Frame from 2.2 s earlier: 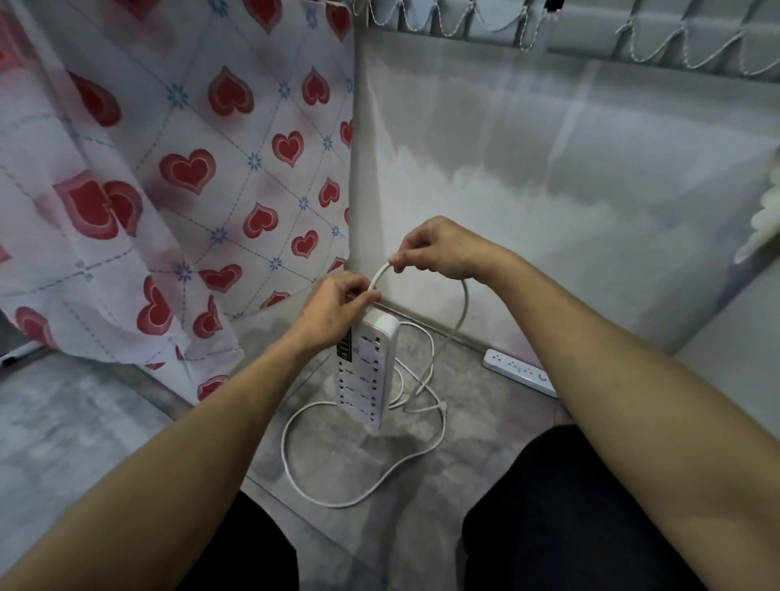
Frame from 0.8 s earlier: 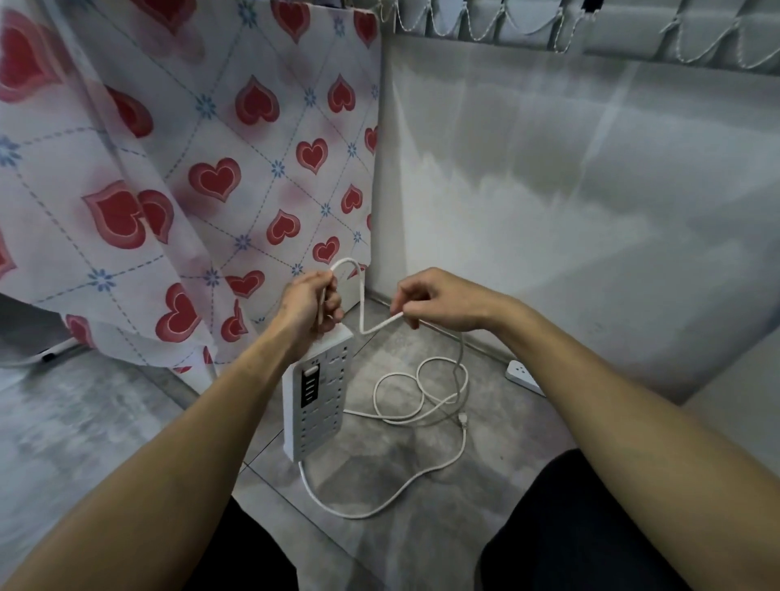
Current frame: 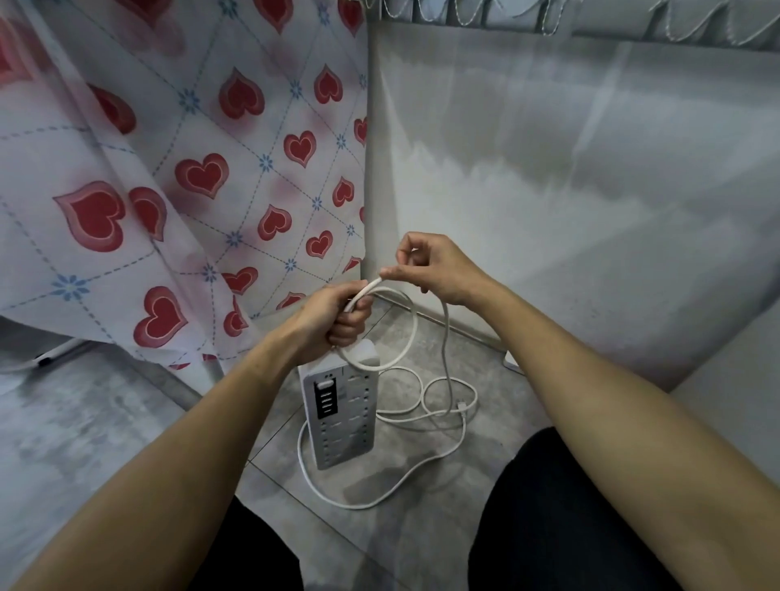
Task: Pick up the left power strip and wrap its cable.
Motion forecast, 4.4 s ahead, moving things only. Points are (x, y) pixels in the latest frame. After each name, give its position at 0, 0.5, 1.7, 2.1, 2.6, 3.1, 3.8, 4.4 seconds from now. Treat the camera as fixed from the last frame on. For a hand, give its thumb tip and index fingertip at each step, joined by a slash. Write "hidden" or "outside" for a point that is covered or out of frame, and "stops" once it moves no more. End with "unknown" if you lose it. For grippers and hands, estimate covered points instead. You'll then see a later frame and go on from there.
large white power strip with cable: (341, 406) (339, 392) (316, 384) (333, 400) (350, 410) (321, 394) (314, 390) (331, 405)
left hand: (367, 281)/(359, 306) (344, 258)/(332, 286) (300, 259)/(309, 278) (335, 259)/(372, 288) (357, 266)/(350, 302) (304, 247)/(300, 282) (281, 245)/(292, 279) (341, 265)/(355, 294)
right hand: (380, 273)/(404, 269) (448, 269)/(457, 290) (390, 338)/(387, 341) (355, 300)/(348, 299) (371, 267)/(379, 270) (456, 285)/(453, 305) (391, 326)/(392, 326) (335, 297)/(353, 281)

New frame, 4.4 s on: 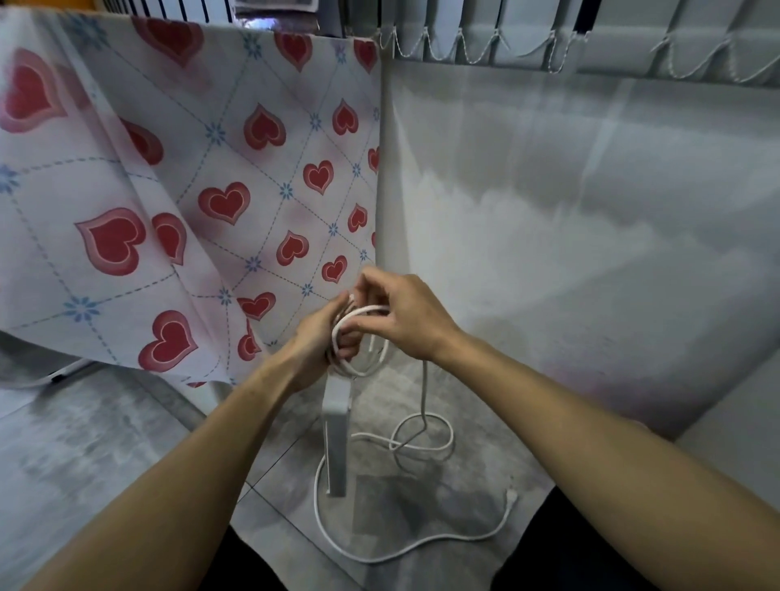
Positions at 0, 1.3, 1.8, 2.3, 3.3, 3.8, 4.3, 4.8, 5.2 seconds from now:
large white power strip with cable: (336, 433) (329, 431) (320, 429) (316, 416) (352, 457) (333, 431) (324, 417) (316, 421) (338, 452)
left hand: (350, 290)/(363, 319) (351, 284)/(339, 319) (300, 267)/(298, 307) (280, 267)/(291, 304) (340, 276)/(356, 337) (320, 273)/(319, 314) (262, 272)/(290, 300) (292, 272)/(313, 304) (352, 296)/(362, 325)
right hand: (343, 322)/(361, 307) (385, 300)/(387, 321) (463, 325)/(481, 346) (428, 359)/(449, 352) (361, 308)/(385, 297) (438, 311)/(448, 330) (434, 350)/(437, 367) (336, 370)/(350, 377) (340, 324)/(363, 306)

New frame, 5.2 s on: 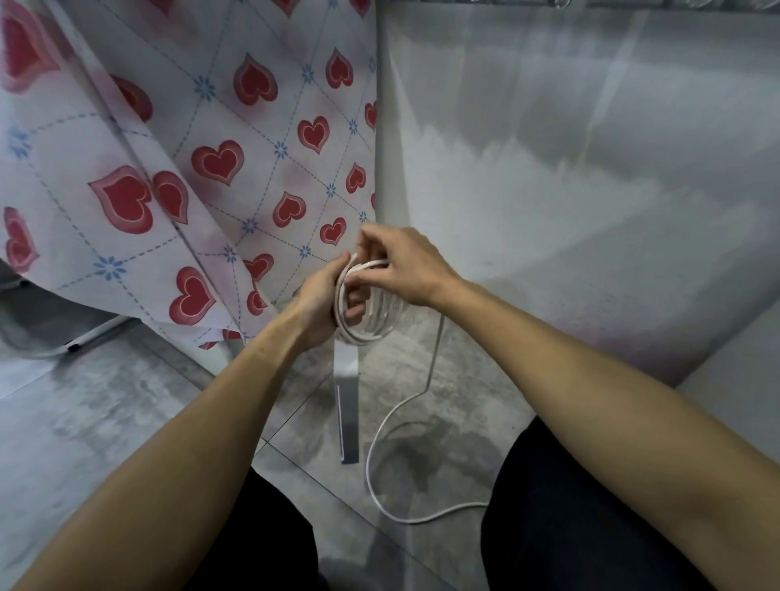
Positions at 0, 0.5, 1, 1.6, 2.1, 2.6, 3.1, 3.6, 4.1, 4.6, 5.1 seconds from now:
large white power strip with cable: (347, 400) (343, 400) (348, 392) (325, 368) (330, 370) (336, 383) (362, 403) (336, 391) (350, 372) (329, 376) (310, 375)
left hand: (354, 252)/(366, 280) (354, 243)/(345, 290) (345, 243)/(324, 273) (279, 227)/(284, 264) (271, 223)/(293, 256) (315, 224)/(364, 275) (334, 226)/(358, 291) (337, 230)/(354, 286) (335, 230)/(332, 280) (285, 225)/(291, 273) (254, 231)/(281, 268)
right hand: (344, 278)/(366, 261) (392, 250)/(405, 259) (421, 263)/(426, 283) (443, 295)/(452, 301) (396, 310)/(404, 311) (352, 295)/(352, 286) (373, 265)/(381, 257) (368, 272)/(373, 274) (367, 280)/(380, 292) (439, 314)/(444, 312) (426, 323)/(434, 323)

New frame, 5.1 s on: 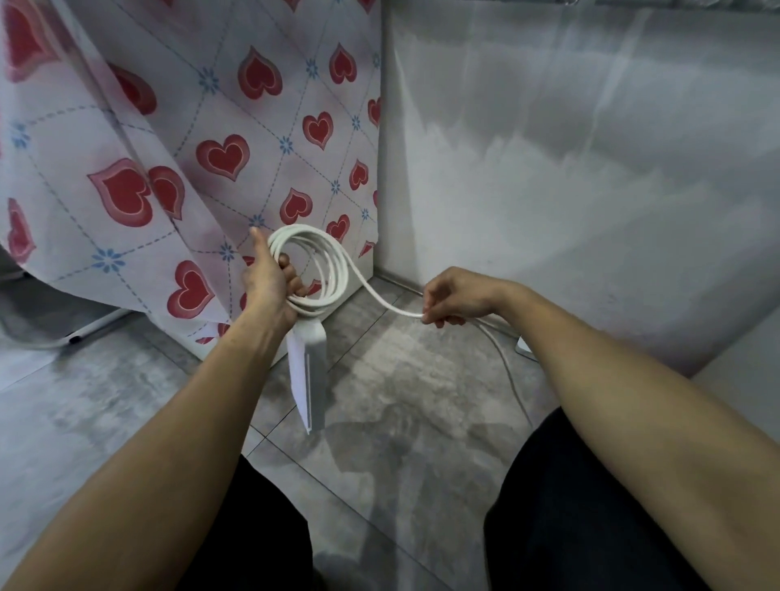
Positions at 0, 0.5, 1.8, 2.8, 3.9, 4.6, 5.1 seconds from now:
large white power strip with cable: (307, 372) (321, 377) (342, 384) (318, 366) (340, 395) (343, 384) (322, 385)
left hand: (253, 227)/(280, 264) (281, 232)/(312, 265) (319, 229)/(316, 270) (277, 221)/(305, 258) (365, 244)/(342, 283) (349, 228)/(355, 265) (330, 225)/(338, 249)
right hand: (425, 322)/(433, 322) (356, 304)/(346, 308) (412, 248)/(418, 272) (358, 314)/(350, 314) (403, 252)/(407, 258) (383, 299)/(387, 289) (407, 258)/(414, 273)

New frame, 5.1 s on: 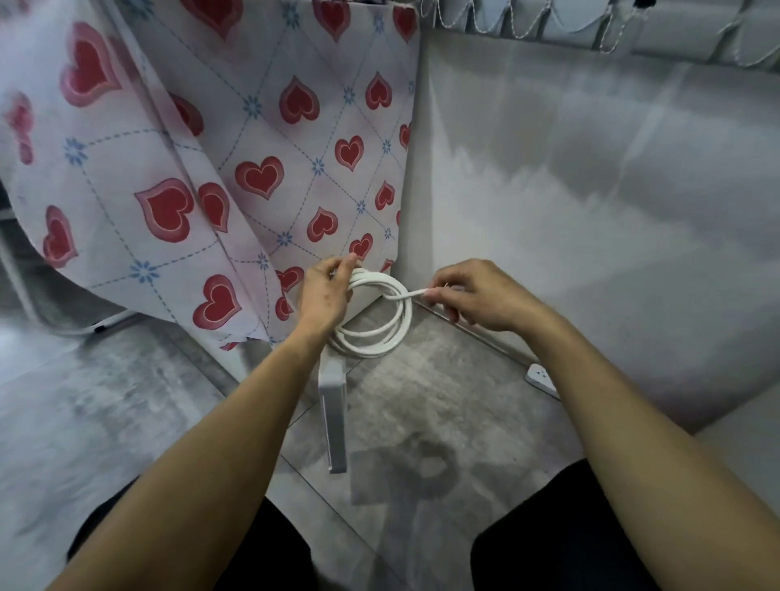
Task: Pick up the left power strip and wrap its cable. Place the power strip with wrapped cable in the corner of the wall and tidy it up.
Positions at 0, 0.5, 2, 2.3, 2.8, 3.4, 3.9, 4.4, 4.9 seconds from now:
large white power strip with cable: (334, 408) (351, 393) (387, 380) (392, 362) (405, 360) (429, 359) stops
left hand: (355, 252)/(360, 274) (379, 258)/(375, 279) (346, 286)/(378, 307) (369, 356)/(386, 371) (392, 404)/(380, 388) (383, 364)/(366, 369) (394, 332)/(387, 332) (407, 342)/(397, 330) (423, 381)/(426, 366)
right hand: (427, 292)/(432, 307) (441, 292)/(436, 290) (412, 276)/(412, 266) (431, 260)/(431, 249) (463, 236)/(463, 224) (551, 282)/(555, 277) (523, 384)/(525, 391) (519, 402)/(536, 404) (508, 427)/(509, 402)

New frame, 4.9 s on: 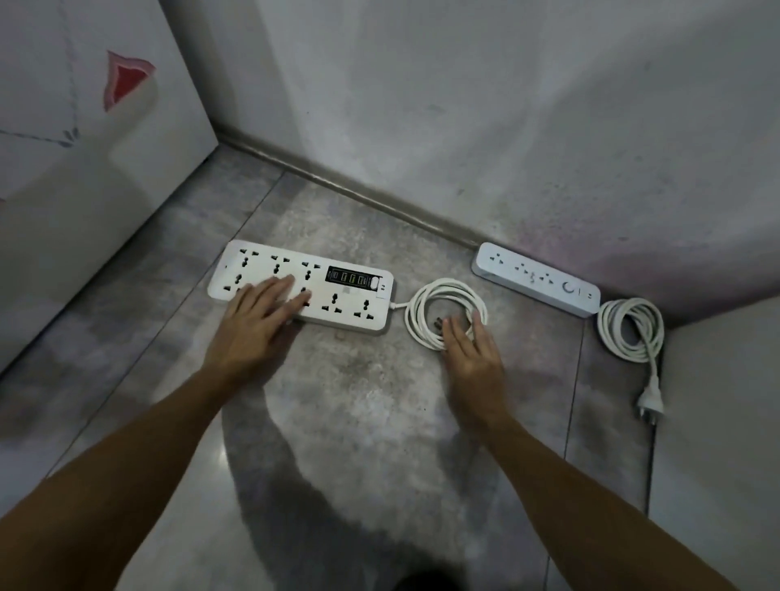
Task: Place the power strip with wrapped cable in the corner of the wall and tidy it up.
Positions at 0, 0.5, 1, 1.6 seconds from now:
large white power strip with cable: (301, 286) (311, 221) (320, 194) (321, 195)
left hand: (301, 323)/(304, 289) (285, 246)/(314, 218) (316, 227)/(326, 194) (327, 233)/(331, 200)
right hand: (451, 358)/(450, 321) (440, 294)/(430, 270) (437, 286)/(425, 261) (434, 290)/(427, 257)

